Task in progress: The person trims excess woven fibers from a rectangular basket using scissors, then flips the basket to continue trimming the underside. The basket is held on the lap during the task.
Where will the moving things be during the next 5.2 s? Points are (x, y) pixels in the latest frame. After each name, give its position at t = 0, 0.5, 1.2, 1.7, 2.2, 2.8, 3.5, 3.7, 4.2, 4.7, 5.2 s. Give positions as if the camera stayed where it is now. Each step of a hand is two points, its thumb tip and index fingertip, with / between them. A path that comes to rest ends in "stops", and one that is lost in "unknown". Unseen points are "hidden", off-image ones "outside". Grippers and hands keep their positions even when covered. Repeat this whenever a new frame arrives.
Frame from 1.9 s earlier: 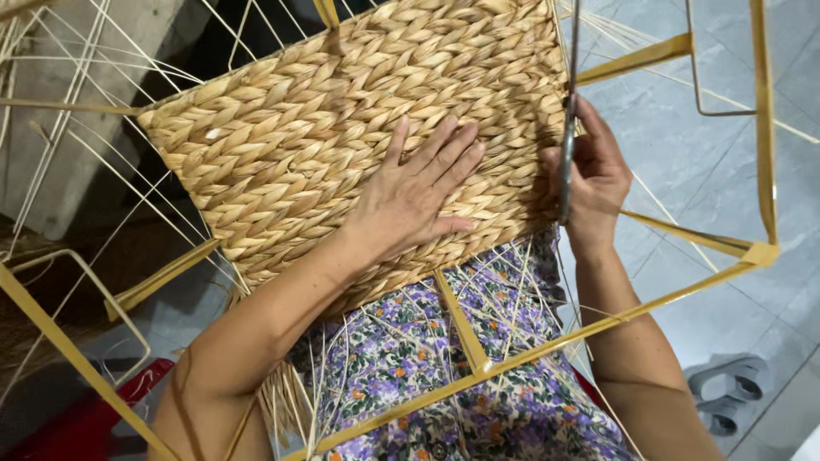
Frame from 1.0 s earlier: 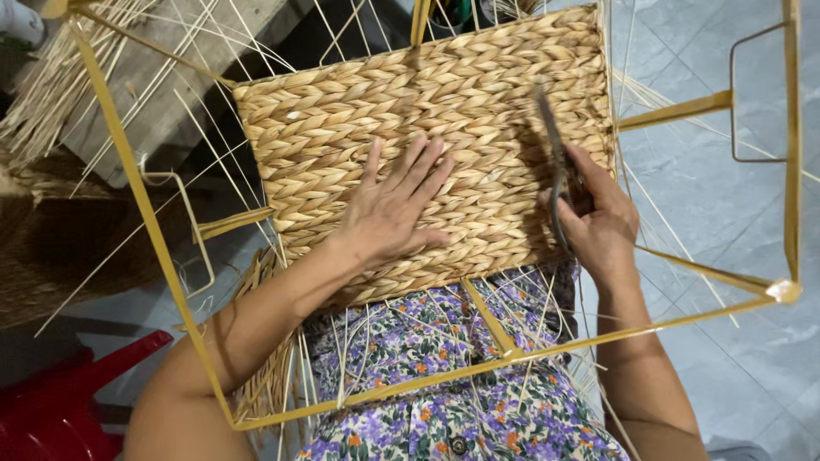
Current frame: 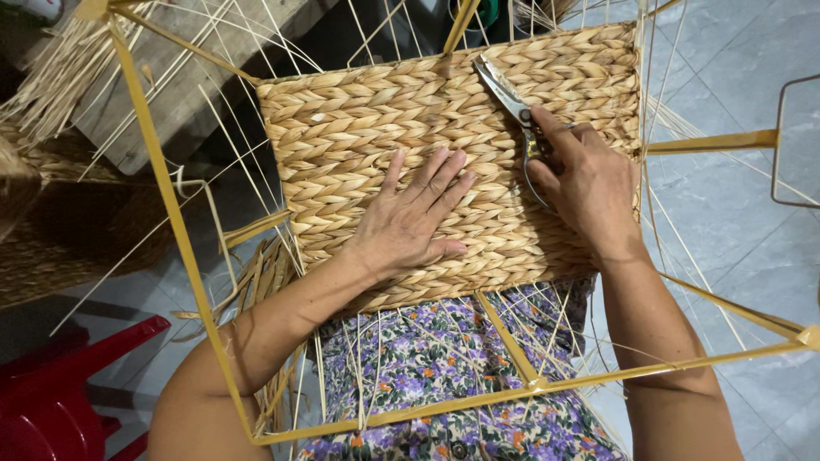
rectangular woven basket with yellow wire frame: (455, 172) (461, 172) (482, 160) (490, 154) (489, 158) (486, 159) (467, 167) (458, 145) outside outside outside
metal scissors: (527, 122) (526, 119) (463, 150) (407, 140) (408, 139) (418, 155) (606, 249) (618, 284) (717, 331) outside outside
left hand: (466, 257)/(471, 173) (471, 257)/(475, 172) (373, 197)/(372, 177) (328, 150)/(308, 108) (324, 102)/(318, 107) (328, 108)/(326, 115) (250, 305)/(260, 250) (266, 291)/(266, 240) outside unknown
right hand: (530, 166)/(536, 107) (533, 160)/(536, 103) (484, 190)/(469, 134) (435, 179)/(408, 126) (434, 181)/(408, 126) (448, 191)/(426, 140) (609, 281)/(612, 234) (627, 312)/(627, 268) (705, 343)/(725, 294) outside (816, 252)/outside

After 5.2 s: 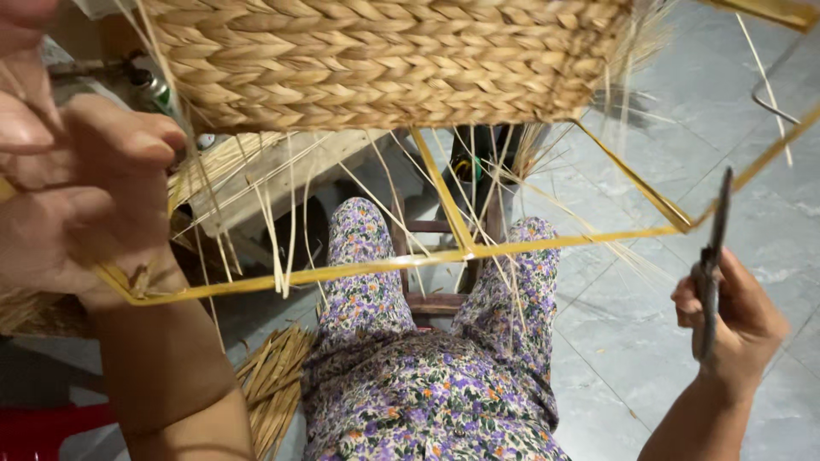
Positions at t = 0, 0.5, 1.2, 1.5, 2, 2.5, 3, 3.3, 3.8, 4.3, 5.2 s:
rectangular woven basket with yellow wire frame: (391, 32) (466, 142) (447, 253) (432, 241) (431, 240) (431, 240) (431, 240) (426, 239) (409, 272) (383, 254) (483, 240)
metal scissors: (712, 262) (750, 332) (714, 340) (605, 282) (329, 221) (176, 185) (206, 188) (212, 194) stops
left hand: (84, 200)/(44, 144) (258, 251)/(261, 198) (294, 232)/(304, 211) (276, 230)/(281, 225) (308, 221)/(342, 207) (188, 169)/(187, 171) (195, 176)/(184, 170) (283, 253)/(295, 264) (287, 274)/(287, 260) (298, 230)/(286, 224) (365, 226)/(351, 198)
right hand: (689, 286)/(716, 252) (722, 367)/(742, 328) (689, 329)/(696, 301) (581, 310)/(587, 255) (450, 300)/(437, 222) (531, 297)/(522, 260) (454, 312)/(453, 269) (358, 342)/(352, 299) (356, 327)/(349, 309) (506, 194)/(501, 202) (630, 136)/(594, 168)

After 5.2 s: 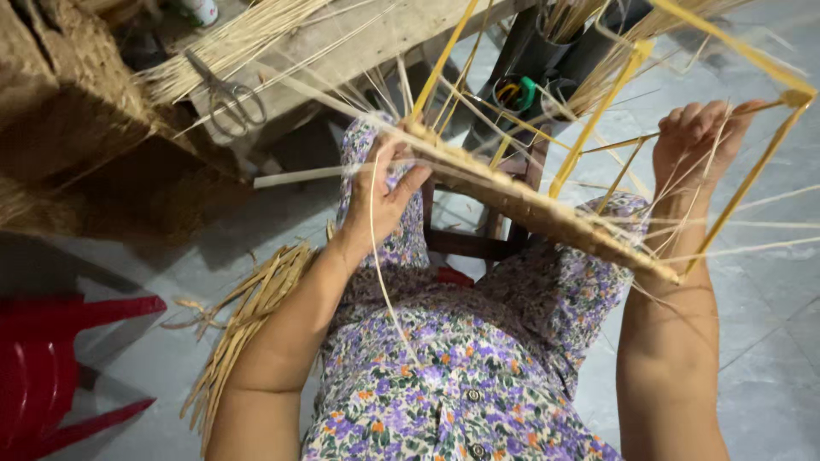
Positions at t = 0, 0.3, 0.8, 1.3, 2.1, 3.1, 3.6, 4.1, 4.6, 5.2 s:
rectangular woven basket with yellow wire frame: (538, 192) (531, 208) (504, 227) (505, 223) (520, 216) (517, 214) (534, 216) (527, 214) stops
left hand: (423, 168)/(413, 132) (427, 198)/(428, 182) (384, 249)/(392, 226) (409, 276)/(399, 255) (441, 247)/(435, 238) (525, 276)/(516, 261) (557, 262)/(544, 248) (550, 257)/(542, 257) (548, 230)/(546, 238) (513, 198)/(498, 239)
right hand: (777, 96)/(707, 130) (784, 72)/(732, 99) (725, 87)/(691, 119) unknown

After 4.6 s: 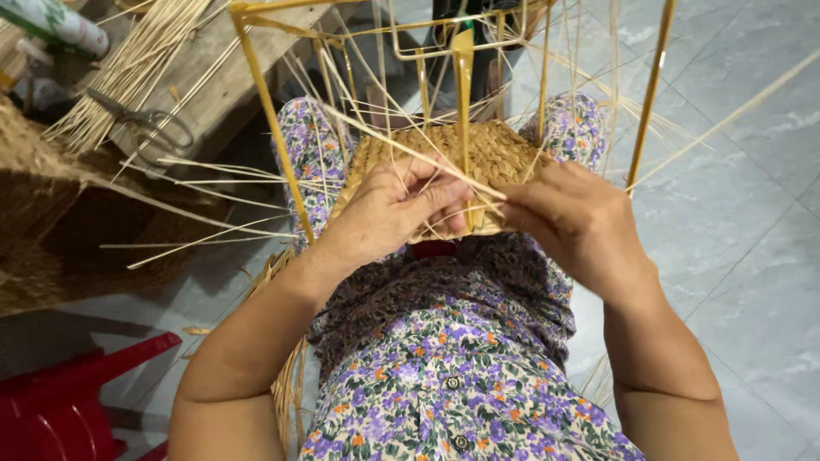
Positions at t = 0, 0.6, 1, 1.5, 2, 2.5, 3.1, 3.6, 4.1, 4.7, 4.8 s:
rectangular woven basket with yellow wire frame: (461, 166) (452, 173) (451, 177) (446, 176) (434, 176) (442, 173) (423, 181) (440, 178) (445, 178) (466, 171) (467, 170)
left hand: (461, 187)/(466, 195) (413, 162)/(416, 209) (431, 196)/(437, 203) (386, 254)/(376, 238) (321, 196)/(314, 196) (318, 192)/(309, 189) (298, 169)/(303, 171) (396, 130)/(421, 130) (361, 113)/(395, 135) (397, 293)/(429, 213) (419, 292)/(430, 209)
right hand: (508, 209)/(513, 192) (617, 141)/(617, 136) (574, 164)/(567, 163) (591, 184)/(586, 177) (554, 216)/(544, 195) (498, 220)/(489, 207) (466, 124)/(454, 115) (403, 93)/(378, 52) (456, 236)/(457, 219) (728, 145)/(709, 154) (719, 158)/(707, 170)

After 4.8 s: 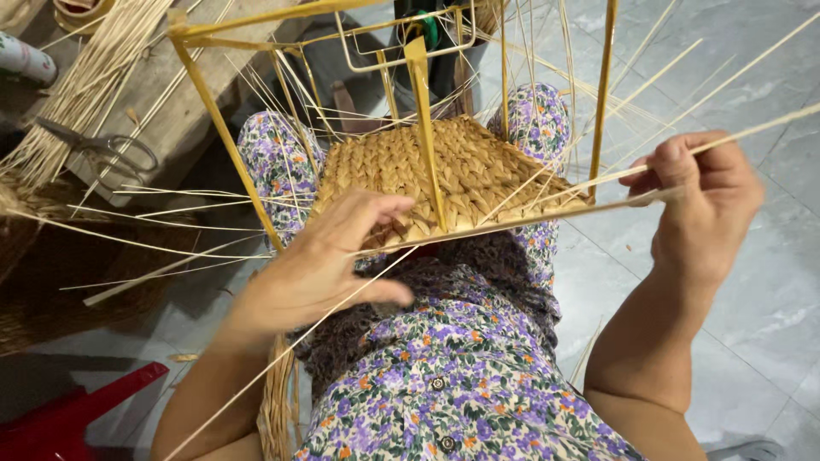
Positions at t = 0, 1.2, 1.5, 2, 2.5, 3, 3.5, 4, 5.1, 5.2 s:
rectangular woven basket with yellow wire frame: (439, 169) (415, 173) (425, 166) (402, 182) (374, 199) (372, 190) (421, 114) (487, 81) (563, 60) (530, 60)
left hand: (406, 293)/(407, 211) (354, 109)/(360, 118) (364, 165)/(357, 147) (360, 64)/(346, 83) (348, 122)/(272, 37) (297, 273)/(297, 250) (293, 161)/(268, 128) (358, 111)/(317, 73) outside outside
right hand: (674, 135)/(664, 147) (485, 134)/(535, 47) (482, 151)/(469, 100) (496, 78)/(490, 58) (517, 61)/outside (360, 274)/(348, 221) (470, 116)/(463, 104) (644, 43)/(685, 15) unknown

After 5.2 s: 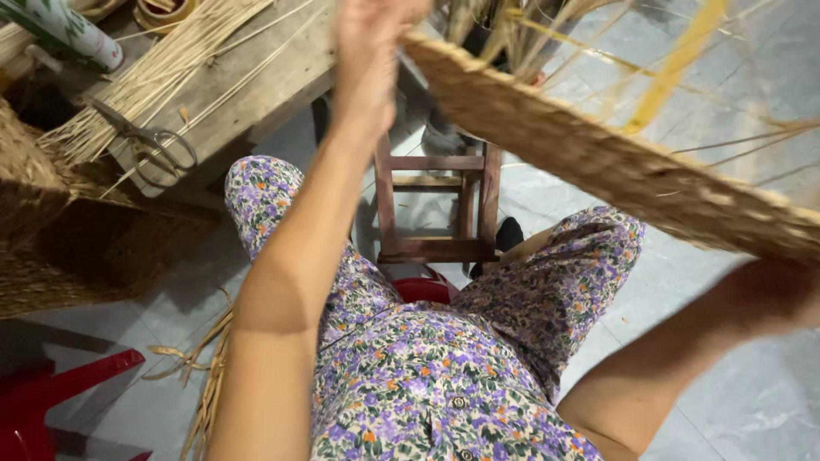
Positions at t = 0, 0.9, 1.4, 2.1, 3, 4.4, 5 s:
rectangular woven basket with yellow wire frame: (602, 141) (456, 186) (454, 195) (452, 192) (447, 181) (515, 102) (489, 218)
left hand: (398, 1)/outside (330, 237)/(327, 228) (508, 223)/(499, 193) (519, 187)/(502, 189) (441, 220)/(443, 183) (307, 126)/(318, 98) (344, 255)/(320, 223)
right hand: (798, 251)/outside (687, 227)/(692, 218) (531, 198)/(533, 193) (617, 215)/(642, 190) (598, 165)/(647, 132) (706, 129)/(775, 77) (581, 258)/(580, 247)

